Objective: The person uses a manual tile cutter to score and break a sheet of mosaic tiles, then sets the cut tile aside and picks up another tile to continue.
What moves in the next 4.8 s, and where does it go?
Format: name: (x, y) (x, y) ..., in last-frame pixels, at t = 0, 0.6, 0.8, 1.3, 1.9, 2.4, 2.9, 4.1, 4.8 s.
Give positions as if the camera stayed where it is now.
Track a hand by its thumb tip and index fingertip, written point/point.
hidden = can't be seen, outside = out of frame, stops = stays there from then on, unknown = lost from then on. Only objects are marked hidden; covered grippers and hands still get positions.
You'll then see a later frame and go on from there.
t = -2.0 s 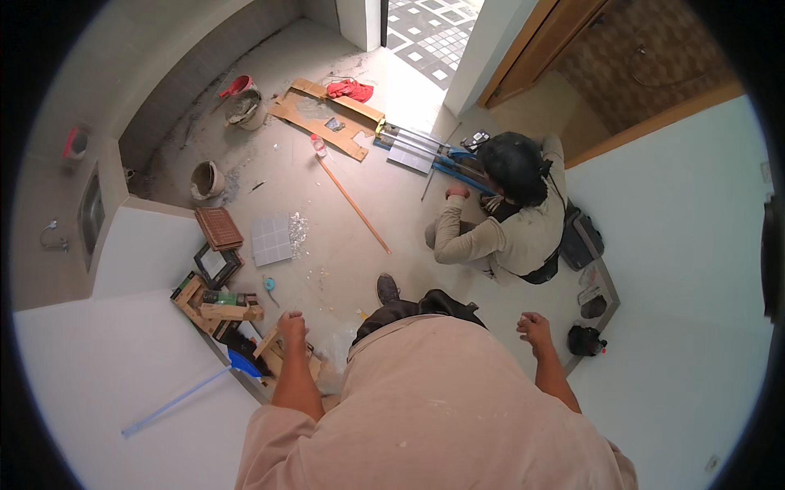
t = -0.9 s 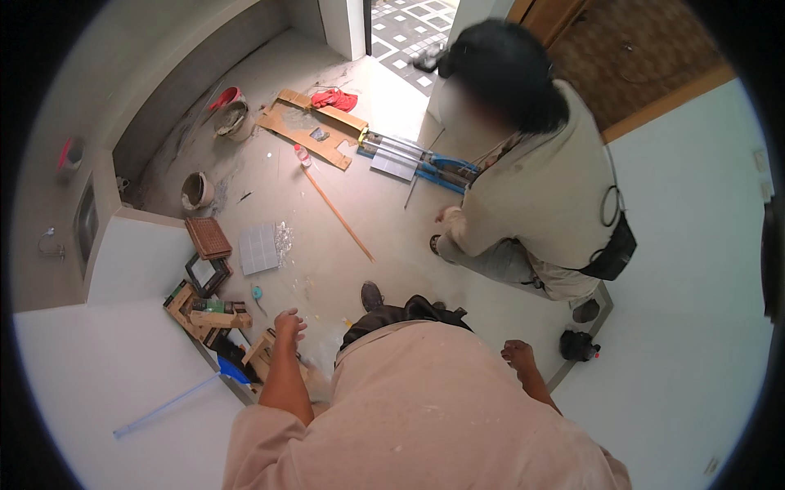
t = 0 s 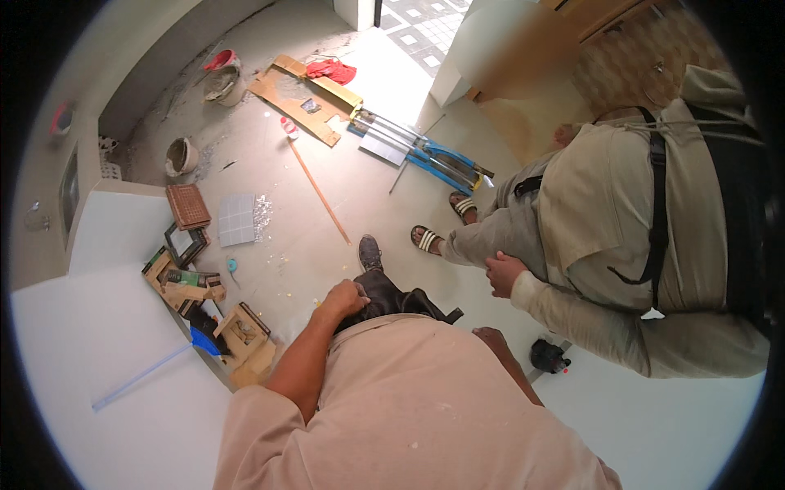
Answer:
blue tile cutter sliding handle: (454, 162) (454, 162) (454, 162) (454, 162) (454, 162) (445, 161) (439, 154) stops
left hand: (368, 301)/(364, 299) (335, 270)/(333, 272) (329, 264)/(326, 268) (350, 251)/(346, 258) (367, 165)/(367, 173) (367, 165)/(357, 167) (372, 158)/(368, 160) stops
right hand: (471, 332)/(472, 335) (458, 301)/(465, 305) (449, 290)/(457, 291) (476, 253)/(477, 256) (466, 185)/(466, 187) (462, 173)/(461, 162) (456, 162)/(450, 153) stops

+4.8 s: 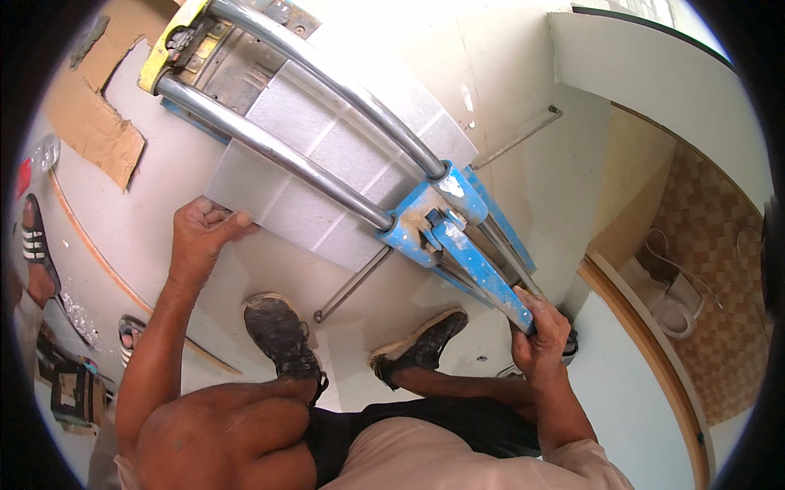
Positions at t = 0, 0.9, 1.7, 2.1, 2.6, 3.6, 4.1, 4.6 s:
grey grid-pattern tile: (334, 165) (330, 150) (330, 157) (322, 177) (323, 184) (325, 172) stops
blue tile cutter sliding handle: (481, 272) (483, 259) (473, 251) (378, 175) (355, 149) (390, 172) stops
left hand: (245, 216)/(238, 211) (241, 160)/(244, 150) (239, 154)/(239, 151) (243, 155)/(244, 152) (242, 151)/(244, 150) (252, 166)/(248, 160) (256, 167)/(254, 161) (260, 170)/(251, 160)
right hand: (520, 316)/(519, 287) (524, 314)/(519, 287) (513, 307)/(515, 280) (456, 264)/(451, 214) (435, 252)/(430, 192) (466, 280)/(470, 227) (469, 273)/(466, 232) (472, 279)/(470, 231)

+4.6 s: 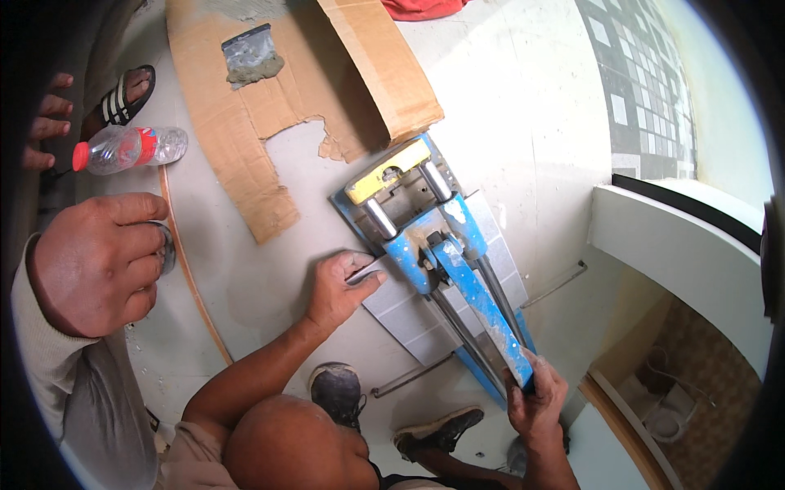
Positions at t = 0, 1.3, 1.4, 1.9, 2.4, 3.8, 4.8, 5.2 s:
blue tile cutter sliding handle: (482, 306) (469, 300) (461, 293) (515, 322) (524, 356) (509, 310) (510, 302) (511, 311)
left hand: (380, 275)/(373, 264) (375, 278)/(366, 271) (374, 270)/(365, 264) (378, 264)/(368, 250) (375, 255)/(365, 241) (378, 248)/(373, 239) (374, 239)/(369, 230) (378, 239)/(374, 233)
right hand: (515, 378)/(521, 350) (515, 378)/(524, 343) (513, 368)/(515, 333) (514, 391)/(538, 337) (503, 394)/(520, 337) (499, 374)/(524, 306) (498, 368)/(527, 304) (499, 382)/(523, 312)

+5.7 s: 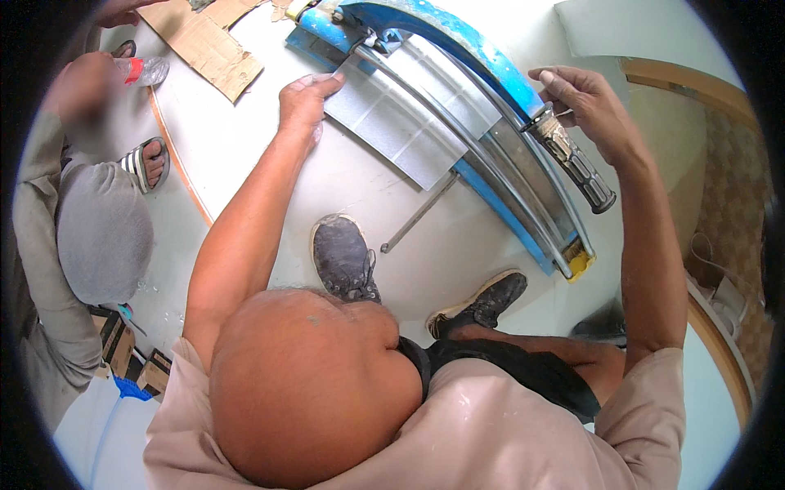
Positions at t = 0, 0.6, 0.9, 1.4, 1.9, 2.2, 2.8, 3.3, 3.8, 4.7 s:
blue tile cutter sliding handle: (472, 51) (472, 51) (472, 51) (472, 51) (472, 51) (472, 51) (472, 51) (470, 44) (464, 35) (558, 168)
left hand: (341, 76)/(340, 78) (334, 79)/(334, 78) (331, 79)/(332, 77) (332, 80)/(331, 77) (346, 93)/(336, 90) (349, 87)/(335, 91) (348, 118)/(322, 135) (406, 116)/(383, 124) (398, 114)/(379, 118) (395, 112)/(368, 123)
right hand: (542, 74)/(528, 77) (509, 96)/(508, 100) (508, 96)/(507, 98) (509, 94)/(508, 97) (510, 96)/(509, 99) (514, 96)/(512, 98) (519, 98)/(516, 98) (538, 123)/(521, 85) (538, 130)/(524, 85) (604, 266)/(598, 236)

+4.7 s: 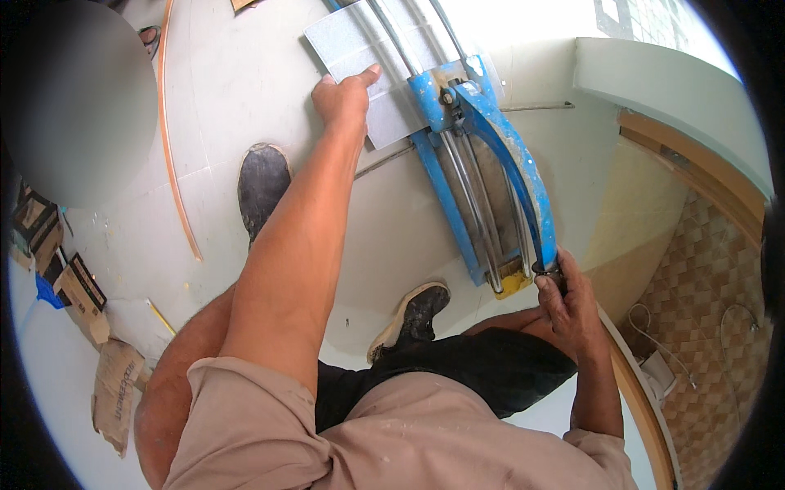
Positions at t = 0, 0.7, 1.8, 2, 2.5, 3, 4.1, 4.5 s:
grey grid-pattern tile: (383, 71) (378, 77) (374, 72) (375, 71) (384, 67) (380, 67) (297, 146) (248, 190)
blue tile cutter sliding handle: (520, 165) (515, 171) (499, 124) (472, 61) outside outside (459, 8) (459, 8)
left hand: (375, 71)/(347, 77) (370, 68)/(337, 75) (376, 74)/(355, 76) (376, 72)/(356, 74) (379, 71)/(354, 74) (372, 72)/(342, 76) (274, 130)/(270, 130) (217, 181)/(229, 175)
right hand: (542, 282)/(543, 250) (531, 277)/(539, 241) (517, 227)/(527, 209) (502, 167)/(514, 152) (484, 72)/(509, 77) (477, 61)/(502, 88) (502, 113)/(499, 110) (479, 115)/(486, 110)

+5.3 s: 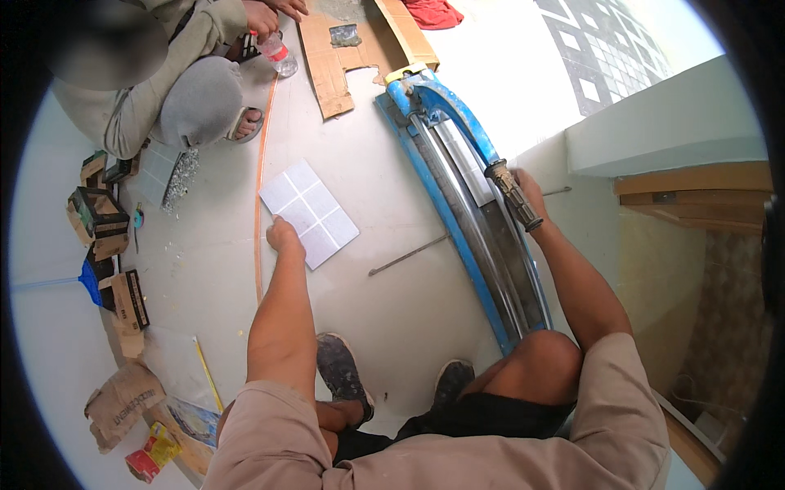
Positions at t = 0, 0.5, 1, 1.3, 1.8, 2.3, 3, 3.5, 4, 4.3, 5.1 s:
narrow grey tile offcut: (466, 162) (467, 160) (473, 155) (526, 172) (570, 262) (578, 288) (568, 323) stops
grey grid-pattern tile: (156, 174) (156, 174) (156, 174) (156, 174) (156, 174) (156, 174) (156, 174) (156, 174) (156, 174) (156, 174) (247, 160)
left hand: (274, 214)/(285, 222) (281, 232)/(287, 233) (268, 253)/(272, 258) (245, 244)/(247, 246) (194, 194)/(198, 198) (191, 206)/(197, 205) (194, 201)/(199, 200) (177, 217)/(183, 217) (158, 223)/(165, 229) (126, 220)/(129, 227) (161, 170)/(199, 199)
right hand: (502, 184)/(508, 172) (476, 193)/(497, 137) (488, 192)/(495, 158) (532, 210)/(539, 171) (562, 300)/(588, 273) (588, 304)/(601, 284) (597, 232)/(600, 214) (613, 240)/(615, 229) (611, 248)/(611, 238) (610, 241)/(610, 233) (469, 197)/(471, 216)

